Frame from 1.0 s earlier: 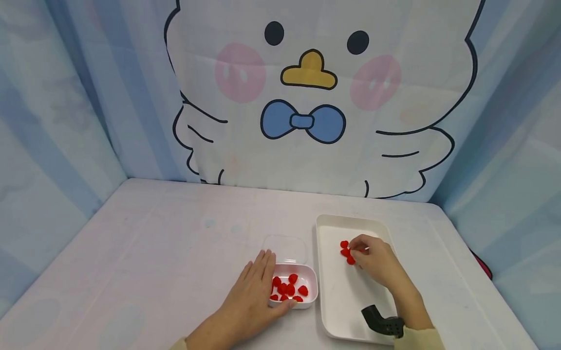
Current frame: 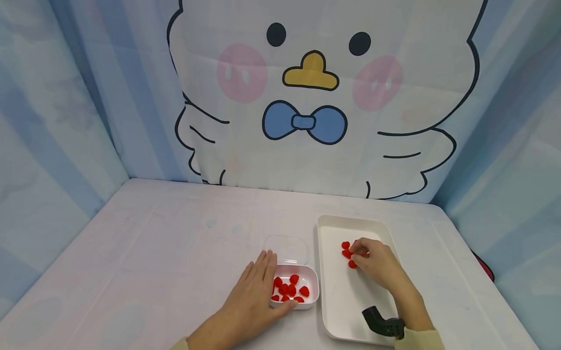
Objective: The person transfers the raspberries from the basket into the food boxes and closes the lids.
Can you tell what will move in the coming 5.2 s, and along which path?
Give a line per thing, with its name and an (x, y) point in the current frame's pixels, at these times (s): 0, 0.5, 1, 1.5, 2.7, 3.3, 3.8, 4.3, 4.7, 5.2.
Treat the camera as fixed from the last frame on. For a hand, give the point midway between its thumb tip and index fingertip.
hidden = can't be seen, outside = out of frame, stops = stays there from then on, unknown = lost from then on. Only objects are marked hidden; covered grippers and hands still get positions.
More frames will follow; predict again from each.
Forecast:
red raspberry: (352, 264) (352, 266) (352, 267) (353, 262) (352, 256) (351, 255) (350, 257) (346, 257) (342, 257) (332, 257)
right hand: (353, 254) (352, 259) (352, 262) (351, 262) (353, 257) (352, 253) (350, 254) (346, 252) (342, 251) (332, 253)

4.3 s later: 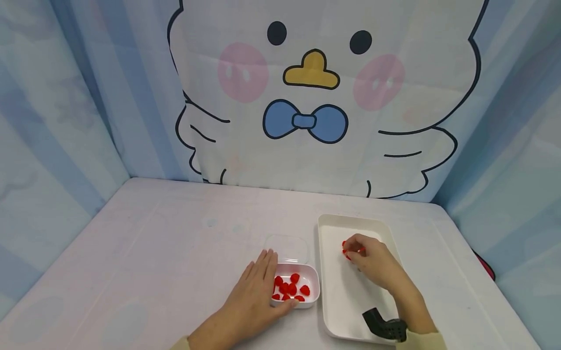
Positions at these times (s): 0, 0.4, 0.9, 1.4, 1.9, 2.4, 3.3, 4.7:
red raspberry: (347, 256) (343, 256) (333, 257) (326, 260) (319, 265) (310, 270) (300, 276) (285, 276)
right hand: (346, 251) (342, 251) (333, 252) (325, 256) (318, 260) (309, 266) (302, 271) (356, 245)

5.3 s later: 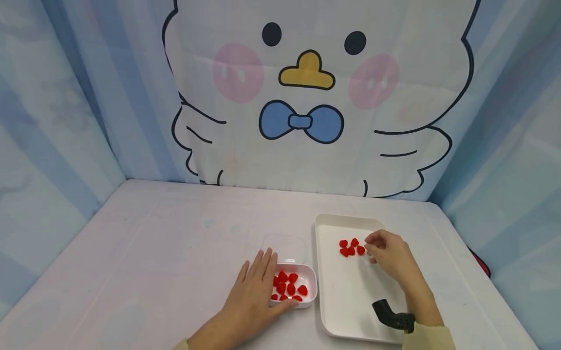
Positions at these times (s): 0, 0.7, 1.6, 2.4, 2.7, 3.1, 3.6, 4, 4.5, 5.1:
red raspberry: (360, 250) (360, 250) (360, 252) (361, 253) (359, 255) (356, 256) (349, 258) (341, 259) (330, 261) (316, 266)
right hand: (366, 242) (364, 242) (361, 245) (362, 246) (359, 248) (355, 250) (348, 250) (340, 254) (330, 256) (316, 260)

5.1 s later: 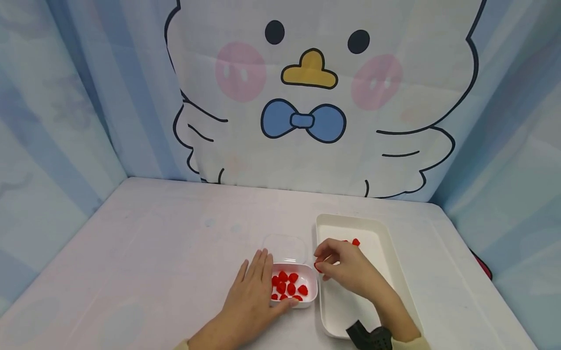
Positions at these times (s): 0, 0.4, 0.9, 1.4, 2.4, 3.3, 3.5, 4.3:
red raspberry: (317, 266) (307, 272) (299, 281) (296, 289) (292, 295) stops
right hand: (317, 260) (306, 265) (298, 272) (296, 281) (317, 258) (334, 249) (338, 247) (354, 243)

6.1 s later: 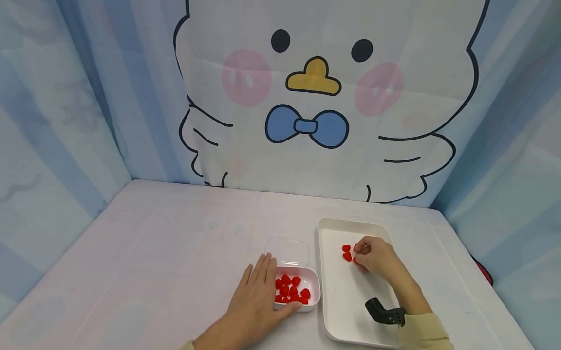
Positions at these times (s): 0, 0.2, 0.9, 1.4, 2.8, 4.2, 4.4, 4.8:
red raspberry: (356, 260) (356, 260) (356, 261) (353, 258) (332, 263) (305, 274) (304, 275) (302, 278)
right hand: (357, 254) (357, 255) (357, 255) (353, 254) (333, 257) (306, 269) stops

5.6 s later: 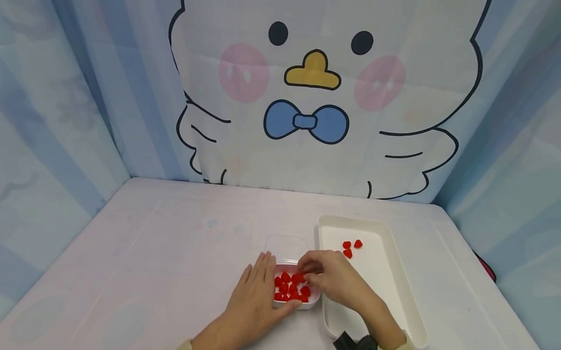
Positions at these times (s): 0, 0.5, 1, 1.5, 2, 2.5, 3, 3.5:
red raspberry: (301, 277) (301, 278) (290, 282) stops
right hand: (303, 273) (302, 272) (302, 270) (312, 260) (323, 254) (336, 249) (349, 240) (358, 237)

